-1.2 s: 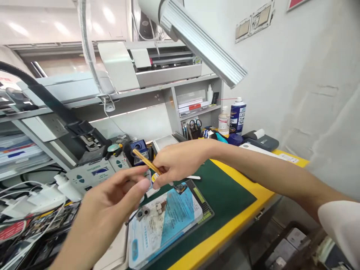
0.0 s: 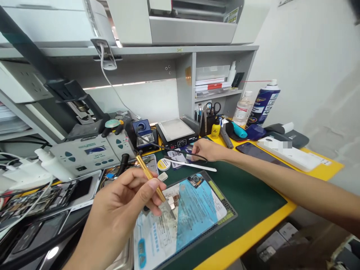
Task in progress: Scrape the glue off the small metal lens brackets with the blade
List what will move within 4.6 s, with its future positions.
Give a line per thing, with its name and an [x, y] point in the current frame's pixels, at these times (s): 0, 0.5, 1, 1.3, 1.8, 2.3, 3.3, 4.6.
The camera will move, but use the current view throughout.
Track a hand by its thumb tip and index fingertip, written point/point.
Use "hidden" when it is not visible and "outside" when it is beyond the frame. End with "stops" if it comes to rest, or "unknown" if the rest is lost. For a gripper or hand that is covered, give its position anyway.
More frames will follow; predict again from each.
small gray sharpening stone: hidden [188, 211] [179, 220] [178, 219] [179, 219] [178, 219] [178, 220] [182, 215]
left hand: [159, 175]/[157, 183] [168, 182]/[165, 192] [166, 181]/[163, 191] [167, 181]/[163, 189] [167, 181]/[163, 188] [166, 182]/[163, 190] [167, 181]/[163, 188] [166, 180]/[166, 190]
right hand: [187, 157]/[190, 155] [193, 209]/[195, 209] [189, 219]/[186, 228] [188, 217]/[186, 228] [188, 218]/[189, 228] [187, 219]/[189, 227] [187, 217]/[185, 227] [185, 213]/[188, 220]

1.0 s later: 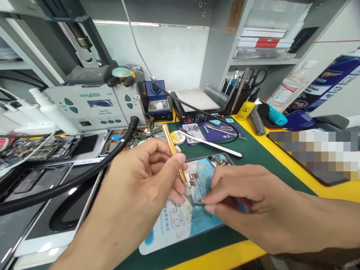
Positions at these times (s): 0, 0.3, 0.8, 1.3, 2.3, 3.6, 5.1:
left hand: [191, 155]/[183, 166] [191, 155]/[183, 164] [190, 155]/[183, 162] [189, 156]/[182, 165] [189, 155]/[182, 163] [192, 154]/[187, 166] [186, 153]/[190, 163]
right hand: [212, 206]/[209, 216] [212, 204]/[210, 218] [212, 204]/[214, 218] [210, 205]/[214, 217] [210, 203]/[207, 214] [209, 198]/[211, 207] [209, 201]/[202, 208]

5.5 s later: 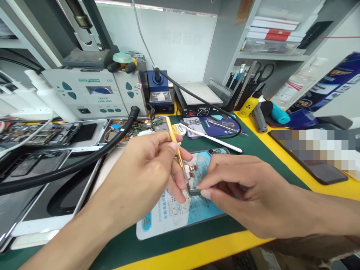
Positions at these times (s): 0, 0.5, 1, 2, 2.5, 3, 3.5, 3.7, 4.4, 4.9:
left hand: [192, 137]/[189, 143] [181, 144]/[189, 154] [197, 151]/[195, 143] [188, 149]/[192, 138] [191, 152]/[196, 144] [194, 147]/[197, 152] [192, 148]/[196, 154] [191, 148]/[195, 158] [192, 149]/[196, 159] [192, 150]/[195, 155]
right hand: [209, 191]/[201, 198] [210, 190]/[202, 198] [207, 185]/[203, 196] [205, 188]/[201, 198] [206, 188]/[202, 199] [205, 187]/[202, 197] [201, 186]/[197, 195] [204, 189]/[200, 199] [203, 186]/[200, 196] [205, 189]/[202, 199]

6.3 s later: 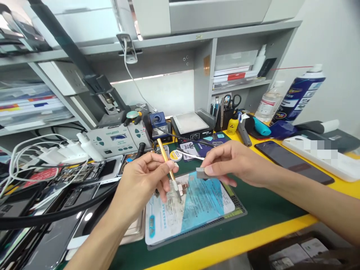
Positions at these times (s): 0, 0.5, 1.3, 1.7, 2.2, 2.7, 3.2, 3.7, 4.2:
gold-handled craft knife: [169, 169] [184, 157] [185, 160] [189, 154] [193, 153] [191, 154] [224, 140] [223, 175] [239, 184]
small gray sharpening stone: [202, 173] [214, 170] [206, 194] [217, 155] [210, 182] [211, 181] [244, 116] [240, 122] [211, 159]
left hand: [180, 163]/[171, 168] [196, 144]/[188, 155] [194, 146]/[191, 161] [201, 142]/[194, 154] [205, 141]/[198, 153] [200, 142]/[195, 154] [224, 148]/[219, 152] [227, 164]/[218, 165] [220, 162]/[205, 166]
right hand: [204, 174]/[205, 174] [218, 174]/[215, 170] [213, 193]/[208, 196] [222, 160]/[218, 163] [217, 182]/[212, 186] [219, 182]/[213, 185] [251, 116]/[246, 116] [243, 124]/[238, 125] [212, 163]/[211, 162]

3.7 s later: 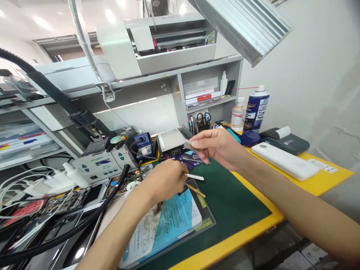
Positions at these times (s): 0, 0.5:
gold-handled craft knife: [192, 188] [193, 197]
small gray sharpening stone: [189, 145] [172, 177]
left hand: [195, 178]/[188, 180] [175, 179]/[170, 183]
right hand: [189, 146]/[190, 146] [171, 181]/[174, 179]

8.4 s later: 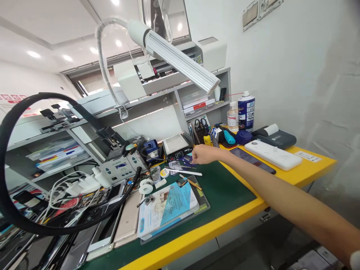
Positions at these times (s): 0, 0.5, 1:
small gray sharpening stone: [189, 159] [197, 156] [197, 156]
right hand: [192, 166]/[192, 162] [196, 188]/[198, 185] [196, 179]/[204, 178]

